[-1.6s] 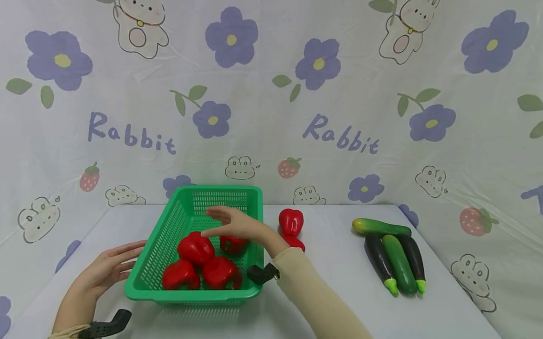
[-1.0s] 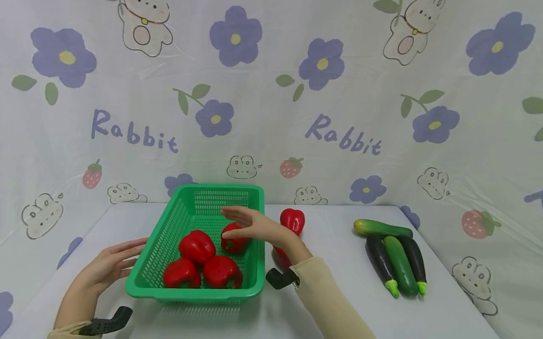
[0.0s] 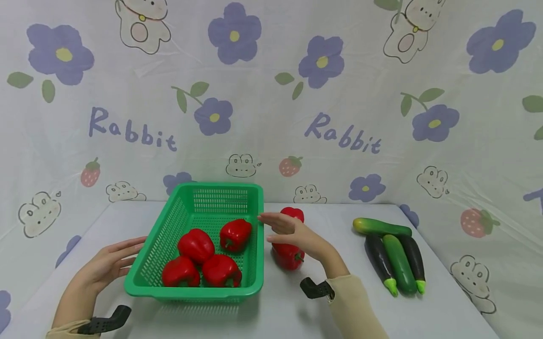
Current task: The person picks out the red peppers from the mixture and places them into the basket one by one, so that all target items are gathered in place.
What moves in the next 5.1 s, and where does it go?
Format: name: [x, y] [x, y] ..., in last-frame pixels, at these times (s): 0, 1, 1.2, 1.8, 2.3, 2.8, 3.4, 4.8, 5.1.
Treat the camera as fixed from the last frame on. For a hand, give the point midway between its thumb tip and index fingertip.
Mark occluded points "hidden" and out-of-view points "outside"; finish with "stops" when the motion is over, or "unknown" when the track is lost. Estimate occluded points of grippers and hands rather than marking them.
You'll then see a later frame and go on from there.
red bell pepper: [288, 253] [288, 253] [288, 253] [288, 253] [288, 253] [287, 253] [285, 241] [274, 203] [265, 199]
right hand: [271, 221] [294, 226] [294, 229] [295, 232] [294, 238] [294, 238] [293, 228] [281, 196] [273, 191]

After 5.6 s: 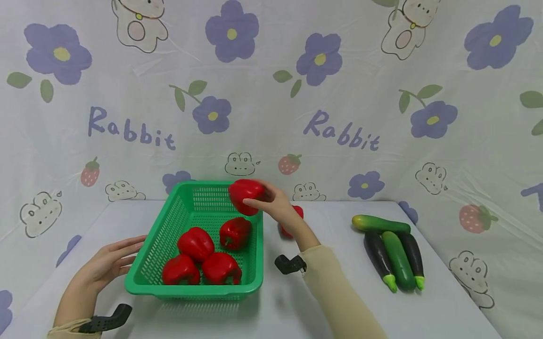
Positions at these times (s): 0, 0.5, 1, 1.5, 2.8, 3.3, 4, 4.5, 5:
red bell pepper: [246, 196] [234, 201] [228, 205] [224, 220] [227, 230] [229, 234] [223, 243] [225, 245] [229, 244]
right hand: [257, 189] [243, 193] [235, 197] [229, 211] [232, 222] [235, 228] [233, 233] [232, 232] [232, 228]

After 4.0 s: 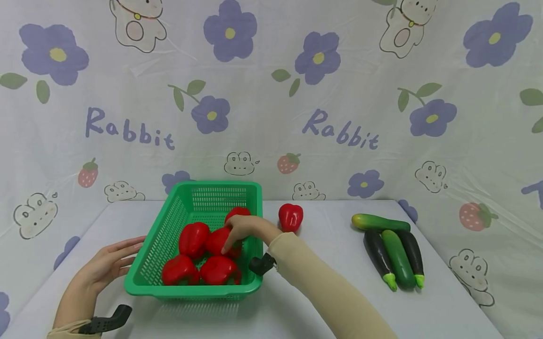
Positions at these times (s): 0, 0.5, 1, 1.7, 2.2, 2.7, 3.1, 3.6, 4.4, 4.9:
right hand: [233, 233] [231, 232] [231, 228] [235, 215] [248, 199] [273, 191] [287, 196] [294, 206] [294, 213] [295, 213]

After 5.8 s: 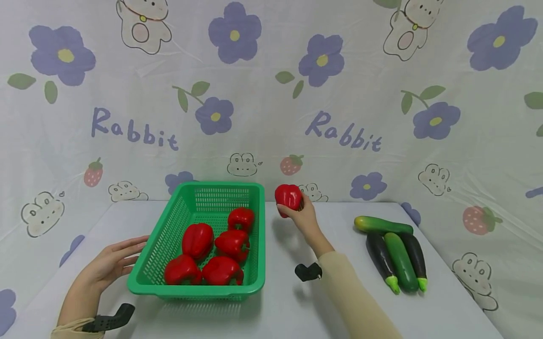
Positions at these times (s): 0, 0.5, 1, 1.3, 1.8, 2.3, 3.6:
red bell pepper: [288, 200] [270, 189] [253, 186] [241, 187] [223, 206] [214, 231] [206, 240]
right hand: [292, 195] [276, 187] [260, 184] [249, 187] [232, 202] [222, 226] [225, 221]

